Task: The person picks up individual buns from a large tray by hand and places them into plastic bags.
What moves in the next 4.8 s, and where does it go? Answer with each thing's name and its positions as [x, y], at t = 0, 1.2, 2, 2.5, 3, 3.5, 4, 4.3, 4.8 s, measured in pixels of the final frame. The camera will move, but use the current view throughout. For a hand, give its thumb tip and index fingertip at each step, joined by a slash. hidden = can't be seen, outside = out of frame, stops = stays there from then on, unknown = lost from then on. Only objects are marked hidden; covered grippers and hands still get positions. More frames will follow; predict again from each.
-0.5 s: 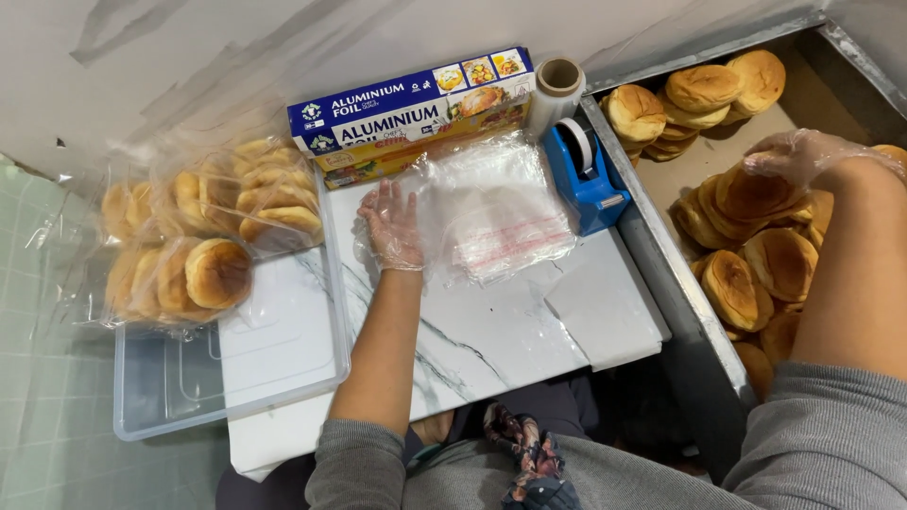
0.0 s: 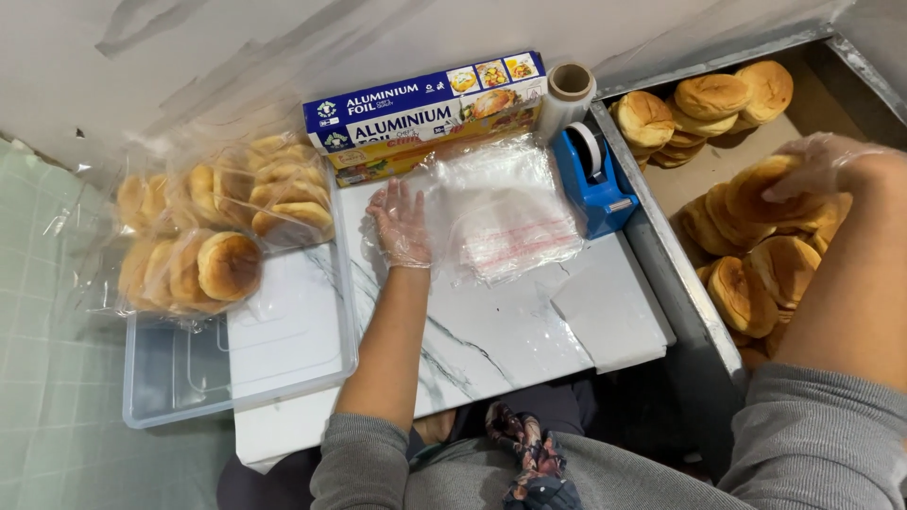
round golden bun: [769, 188] [532, 167] [504, 230] [479, 186] [515, 188] [487, 168] [470, 191] [476, 175] [467, 173]
clear plastic bag: [468, 220] [458, 213] [457, 217] [468, 201] [490, 188] [477, 175] [471, 188] [475, 181] [471, 174]
left hand: [364, 207]/[382, 192] [355, 210]/[378, 189] [352, 208]/[374, 189] [365, 209]/[388, 186] [435, 201]/[428, 208] [437, 201]/[419, 161] [398, 191]/[404, 159] [407, 195]/[410, 157] [439, 206]/[431, 165]
right hand: [766, 196]/[779, 150] [530, 196]/[524, 203] [508, 213]/[503, 205] [486, 178]/[477, 169] [533, 181]/[533, 154] [501, 178]/[511, 151] [484, 197]/[490, 170] [484, 178]/[488, 157] [486, 195]/[492, 175]

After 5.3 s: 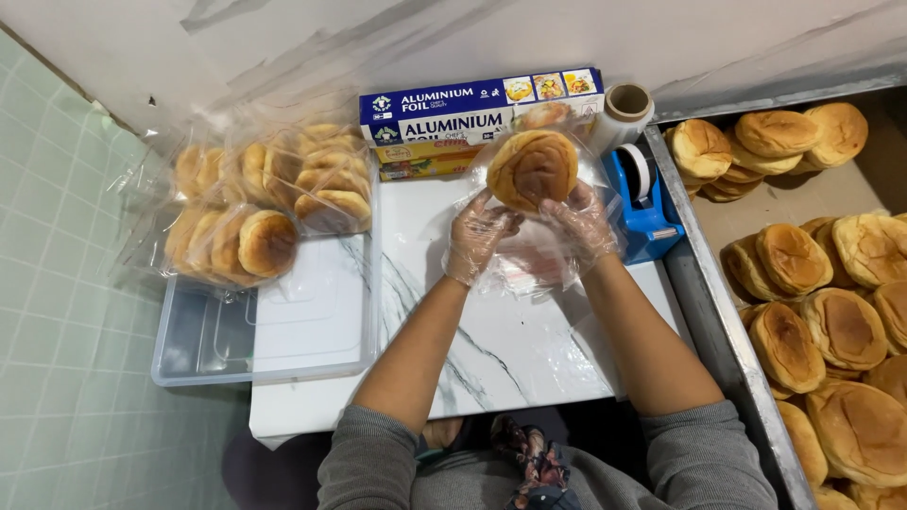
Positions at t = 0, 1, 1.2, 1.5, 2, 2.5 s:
round golden bun: [533, 171] [521, 208] [517, 208] [515, 209] [480, 179] [528, 188]
clear plastic bag: [536, 181] [537, 222] [534, 222] [532, 220] [507, 175] [535, 181]
left hand: [516, 207]/[497, 174] [511, 207]/[509, 207] [506, 208]/[506, 203] [510, 214]/[508, 201] [475, 187]/[470, 171] [453, 197]/[481, 177]
right hand: [532, 198]/[544, 167] [553, 219]/[550, 198] [548, 232]/[546, 194] [552, 226]/[549, 195] [543, 208]/[546, 167] [535, 194]/[554, 176]

